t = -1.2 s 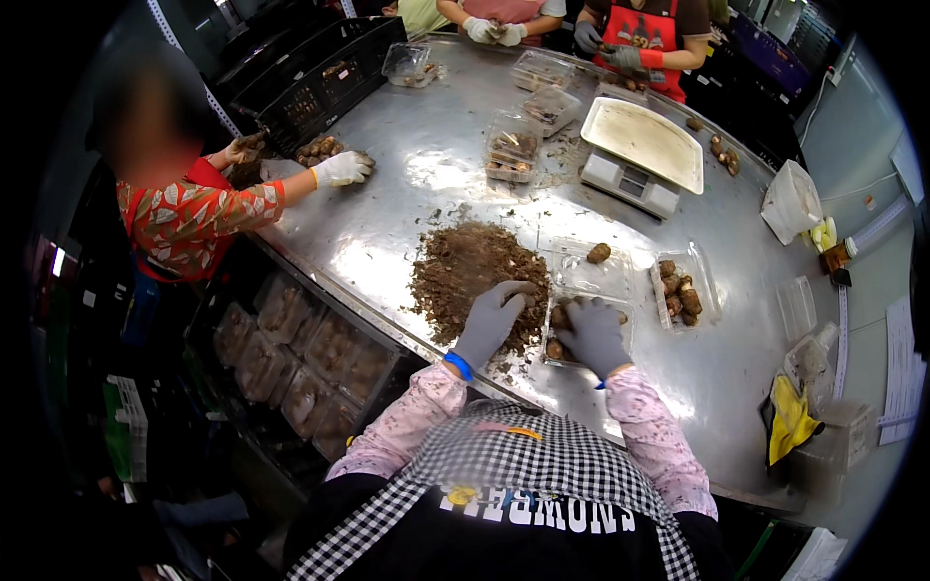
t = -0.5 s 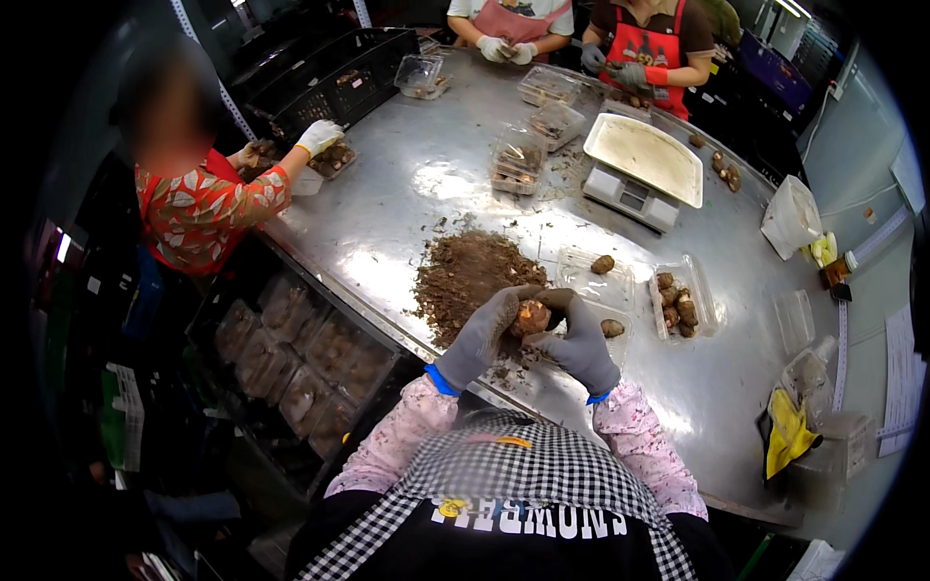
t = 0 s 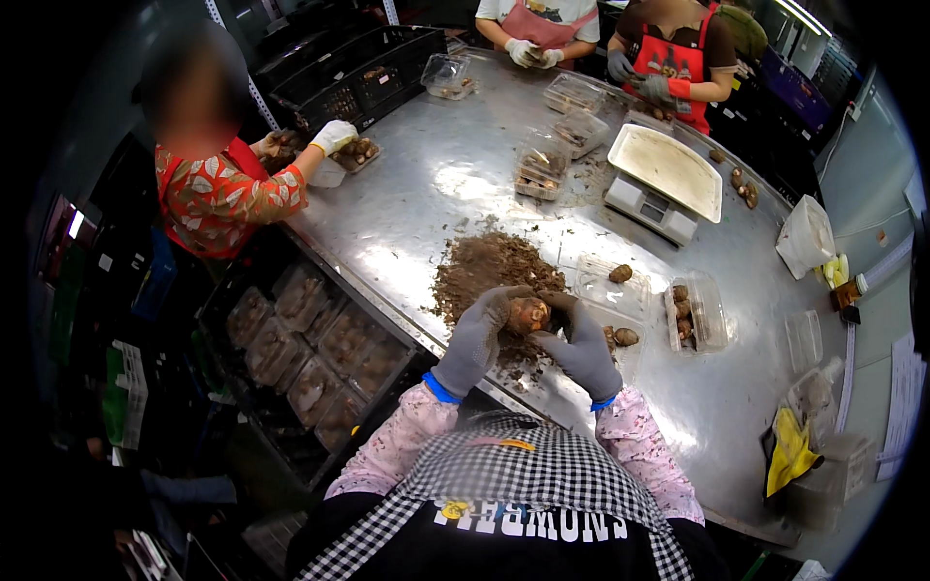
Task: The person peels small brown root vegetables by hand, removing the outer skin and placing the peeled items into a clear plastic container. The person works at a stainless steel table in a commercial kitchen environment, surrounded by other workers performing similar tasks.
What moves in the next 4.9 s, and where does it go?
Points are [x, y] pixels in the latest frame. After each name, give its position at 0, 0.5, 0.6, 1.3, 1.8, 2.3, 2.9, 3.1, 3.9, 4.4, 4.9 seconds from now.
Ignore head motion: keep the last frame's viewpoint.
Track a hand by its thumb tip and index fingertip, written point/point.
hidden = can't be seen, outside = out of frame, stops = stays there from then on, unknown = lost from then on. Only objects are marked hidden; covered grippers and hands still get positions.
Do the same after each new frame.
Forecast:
large brown taro root: [527, 315] [523, 305] [523, 304] [517, 302] [502, 295] [509, 303] [502, 294] [510, 299] stops
left hand: [507, 301]/[527, 290] [504, 304]/[525, 289] [515, 323]/[522, 294] [509, 283]/[520, 280] [500, 295]/[504, 276] [487, 286]/[517, 284] [482, 286]/[507, 279] [510, 315]/[515, 279] [515, 324]/[518, 276] [514, 308]/[517, 274] [522, 311]/[525, 282]
right hand: [534, 335]/[543, 298] [543, 324]/[546, 293] [546, 322]/[550, 290] [524, 299]/[531, 296] [540, 285]/[537, 278] [537, 298]/[544, 300] [542, 294]/[551, 294] [533, 300]/[545, 304] [545, 306]/[552, 304] [540, 312]/[546, 307] [549, 300]/[557, 300]

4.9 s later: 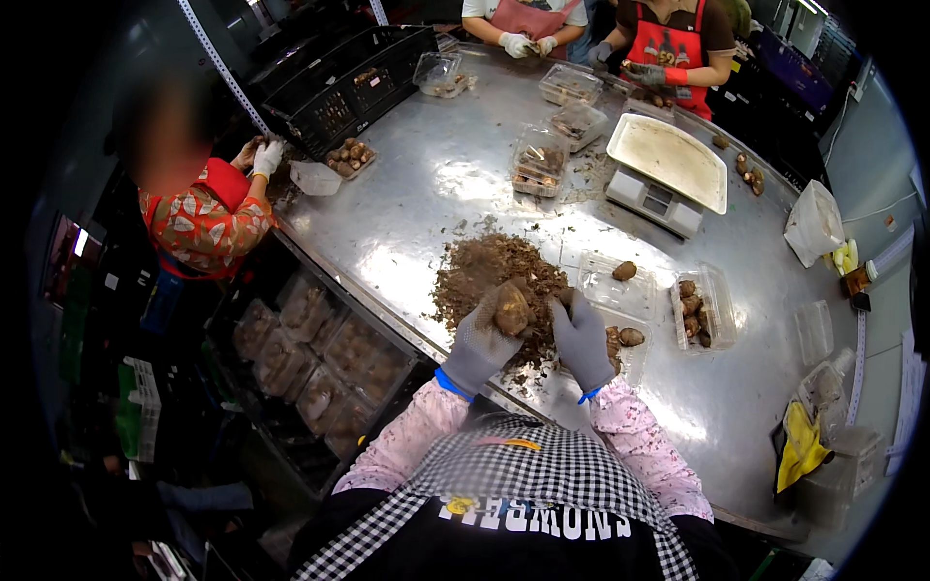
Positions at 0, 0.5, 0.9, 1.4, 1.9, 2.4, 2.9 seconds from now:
left hand: [521, 319]/[523, 289] [518, 315]/[525, 285] [501, 302]/[517, 283] [499, 300]/[511, 284] [483, 296]/[503, 286] [509, 318]/[512, 287] [512, 318]/[516, 288]
right hand: [549, 305]/[558, 305] [539, 313]/[547, 319] [526, 321]/[537, 321] [538, 307]/[544, 306] [543, 307]/[552, 305] [534, 305]/[548, 311] [521, 322]/[535, 316]

